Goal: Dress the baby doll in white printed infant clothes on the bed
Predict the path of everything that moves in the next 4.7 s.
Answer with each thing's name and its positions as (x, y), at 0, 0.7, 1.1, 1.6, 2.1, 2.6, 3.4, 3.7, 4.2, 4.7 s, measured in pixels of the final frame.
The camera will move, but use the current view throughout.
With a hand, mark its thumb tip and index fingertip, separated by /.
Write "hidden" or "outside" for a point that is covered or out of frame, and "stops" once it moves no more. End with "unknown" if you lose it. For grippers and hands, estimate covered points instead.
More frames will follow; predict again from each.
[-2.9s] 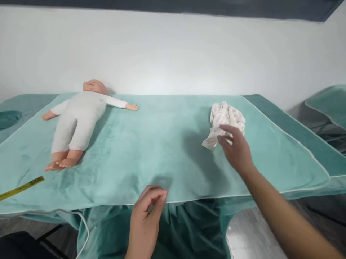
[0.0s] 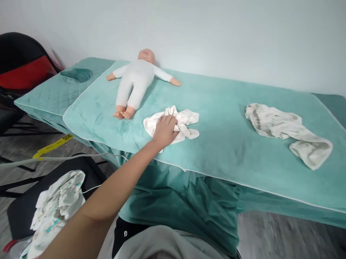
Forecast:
white printed baby shirt: (171, 125) (172, 126) (184, 132) (204, 162) (174, 148) (208, 156) (220, 131) (200, 115) (196, 111) (197, 109)
left hand: (177, 130)/(177, 125) (178, 131)/(178, 125) (181, 142)/(189, 143) (173, 155)/(179, 154) (162, 144)/(173, 140) (163, 137)/(171, 134) (168, 99)/(165, 97) (183, 96)/(183, 88) (188, 100)/(185, 95) (189, 94)/(185, 90)

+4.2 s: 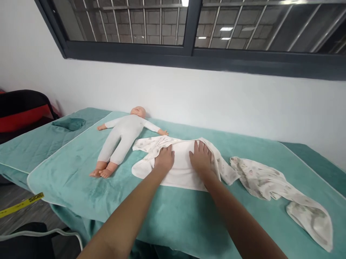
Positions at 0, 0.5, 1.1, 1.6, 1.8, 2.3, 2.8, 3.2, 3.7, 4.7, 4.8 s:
left hand: (173, 153)/(171, 146) (175, 146)/(172, 141) (176, 151)/(173, 146) (178, 161)/(175, 154) (177, 162)/(176, 155) (176, 161)/(176, 158) (176, 161)/(176, 158) (175, 160)/(176, 158) (175, 161)/(176, 158) (157, 153)/(164, 145) (147, 152)/(154, 140)
right hand: (192, 153)/(196, 144) (199, 151)/(195, 140) (190, 152)/(187, 147) (185, 165)/(185, 156) (190, 182)/(190, 171) (209, 193)/(204, 193) (223, 169)/(228, 174) (240, 158)/(241, 159) (245, 157)/(245, 155) (223, 162)/(226, 157) (223, 162)/(226, 157)

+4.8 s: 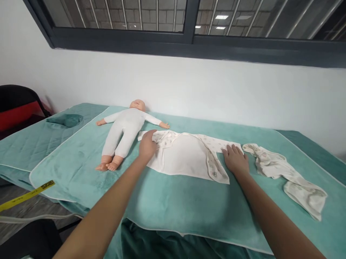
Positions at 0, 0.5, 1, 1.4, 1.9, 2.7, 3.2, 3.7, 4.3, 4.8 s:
left hand: (151, 144)/(157, 133) (146, 139)/(151, 137) (143, 146)/(147, 141) (144, 142)/(146, 139) stops
right hand: (225, 151)/(227, 147) (225, 152)/(227, 147) (225, 152)/(226, 147) (196, 148)/(197, 139) (168, 144)/(167, 134) (171, 137)/(168, 134) (166, 139)/(166, 133) (165, 138)/(166, 134) (159, 142)/(157, 136) (165, 141)/(161, 138)

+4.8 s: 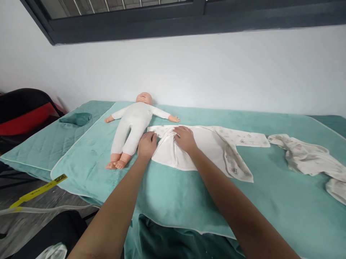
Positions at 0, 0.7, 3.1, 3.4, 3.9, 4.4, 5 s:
baby doll with white cloth body: (137, 117) (137, 117) (213, 142) stops
white printed baby shirt: (195, 149) (191, 149) (191, 149) (185, 151) (172, 150) (183, 152) (180, 153)
left hand: (155, 135)/(157, 134) (155, 135)/(157, 135) (209, 152)/(204, 137) (194, 140)/(197, 143) (191, 142)/(192, 140) (170, 135)/(168, 133) (164, 136)/(162, 137)
right hand: (177, 135)/(172, 132) (171, 140)/(169, 133) (212, 115)/(216, 112) (200, 117)/(198, 115) (174, 131)/(173, 128) (175, 131)/(173, 127) (175, 135)/(175, 131)

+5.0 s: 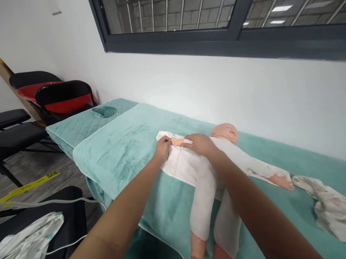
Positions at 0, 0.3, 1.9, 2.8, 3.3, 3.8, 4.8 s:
baby doll with white cloth body: (220, 164) (220, 164) hidden hidden (208, 162) (207, 158) (204, 154)
white printed baby shirt: (184, 164) (184, 164) (185, 158) (203, 157) (204, 160) (225, 190) (225, 181)
left hand: (172, 144)/(170, 144) (172, 142)/(168, 144) (195, 141)/(196, 143) (206, 188)/(203, 179) (208, 190)/(206, 194) (246, 160)/(257, 155) (233, 147)/(239, 149)

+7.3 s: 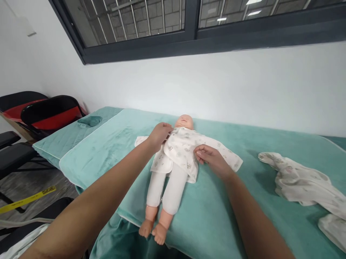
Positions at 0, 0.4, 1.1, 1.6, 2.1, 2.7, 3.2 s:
baby doll with white cloth body: (178, 153) (178, 153) (171, 152) (176, 142) (153, 153) stops
white printed baby shirt: (179, 151) (180, 150) (172, 150) (176, 140) (144, 139) hidden hidden
white printed baby pants: (308, 187) (308, 187) (311, 196) (247, 174) (180, 164) (133, 176) (113, 196)
left hand: (175, 131)/(173, 130) (172, 157)/(172, 149) (161, 166)/(163, 159) (170, 153)/(165, 142) (156, 166)/(163, 151) (122, 135)/(125, 136) (85, 143)/(108, 143)
right hand: (197, 152)/(194, 154) (198, 155)/(197, 156) (287, 199)/(297, 188) (261, 180)/(250, 172) (190, 143)/(177, 139) (101, 181)/(121, 162) (108, 137)/(161, 157)

